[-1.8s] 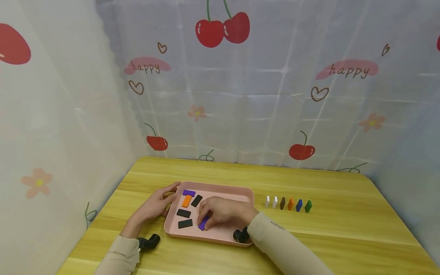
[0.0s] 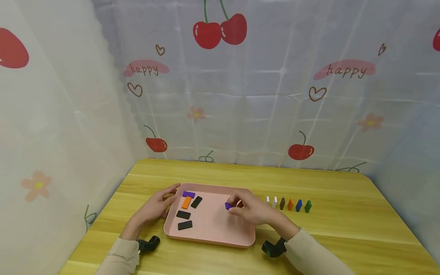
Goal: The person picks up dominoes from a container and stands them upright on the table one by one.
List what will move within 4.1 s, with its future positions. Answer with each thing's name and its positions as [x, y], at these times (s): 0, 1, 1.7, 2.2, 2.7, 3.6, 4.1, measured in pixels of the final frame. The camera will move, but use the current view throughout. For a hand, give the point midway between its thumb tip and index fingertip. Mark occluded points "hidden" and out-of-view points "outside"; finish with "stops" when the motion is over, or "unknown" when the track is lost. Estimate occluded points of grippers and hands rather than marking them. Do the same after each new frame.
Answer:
purple domino: [229, 206] [265, 213] [269, 215] [268, 216] [269, 216] hidden hidden
right hand: [230, 209] [266, 214] [271, 213] [270, 215] [270, 215] [256, 208] [225, 203]

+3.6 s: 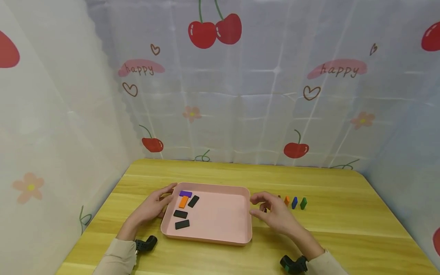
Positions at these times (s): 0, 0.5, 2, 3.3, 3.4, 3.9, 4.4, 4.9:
black domino: [194, 202] [194, 202] [194, 202] [196, 205] [196, 205] [198, 204] [203, 207] [209, 212]
right hand: [252, 206] [222, 201] [192, 203] [192, 211] [192, 211] [196, 206] [202, 208] [207, 214]

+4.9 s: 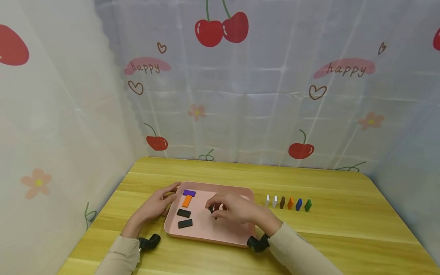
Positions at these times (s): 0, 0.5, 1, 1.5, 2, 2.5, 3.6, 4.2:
black domino: [212, 212] [224, 218] [234, 224] [247, 227] [258, 228] [273, 227] [278, 215] [277, 216]
right hand: [211, 213] [222, 218] [233, 223] [246, 225] [259, 227] [273, 226] [276, 214] [275, 216]

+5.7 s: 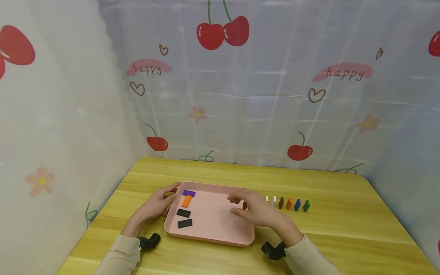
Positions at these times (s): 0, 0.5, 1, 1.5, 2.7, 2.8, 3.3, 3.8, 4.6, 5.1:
purple domino: [189, 193] [189, 193] [189, 193] [189, 193] [198, 198] [198, 199] [199, 198] [198, 193] [203, 200] [216, 207]
right hand: [231, 207] [211, 206] [201, 202] [192, 197] [197, 199] [197, 200] [198, 199] [196, 195] [204, 203] [218, 211]

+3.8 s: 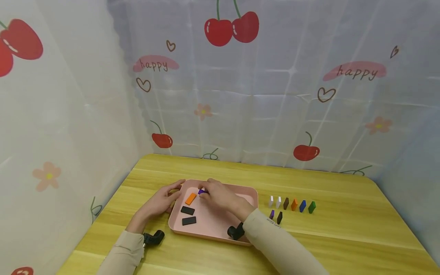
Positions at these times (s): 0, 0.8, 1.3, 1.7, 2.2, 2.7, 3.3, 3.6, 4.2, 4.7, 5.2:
purple domino: [203, 192] [208, 199] [221, 206] [239, 210] [252, 216] [266, 221] [284, 225] [291, 222] [290, 218] stops
right hand: [201, 193] [208, 202] [223, 210] [240, 213] [253, 219] [265, 223] [282, 224] [290, 220] [291, 216] stops

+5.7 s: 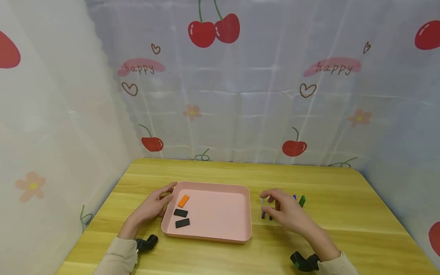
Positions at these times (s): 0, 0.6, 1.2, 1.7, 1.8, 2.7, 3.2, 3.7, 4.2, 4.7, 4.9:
orange domino: [184, 201] [184, 201] [184, 201] [184, 201] [184, 201] [183, 203] [185, 202] [185, 201] [189, 201] [201, 209] [206, 210]
right hand: [263, 204] [226, 204] [202, 198] [188, 197] [186, 198] [183, 205] [184, 204] [185, 204] [189, 202] [199, 210] [203, 211]

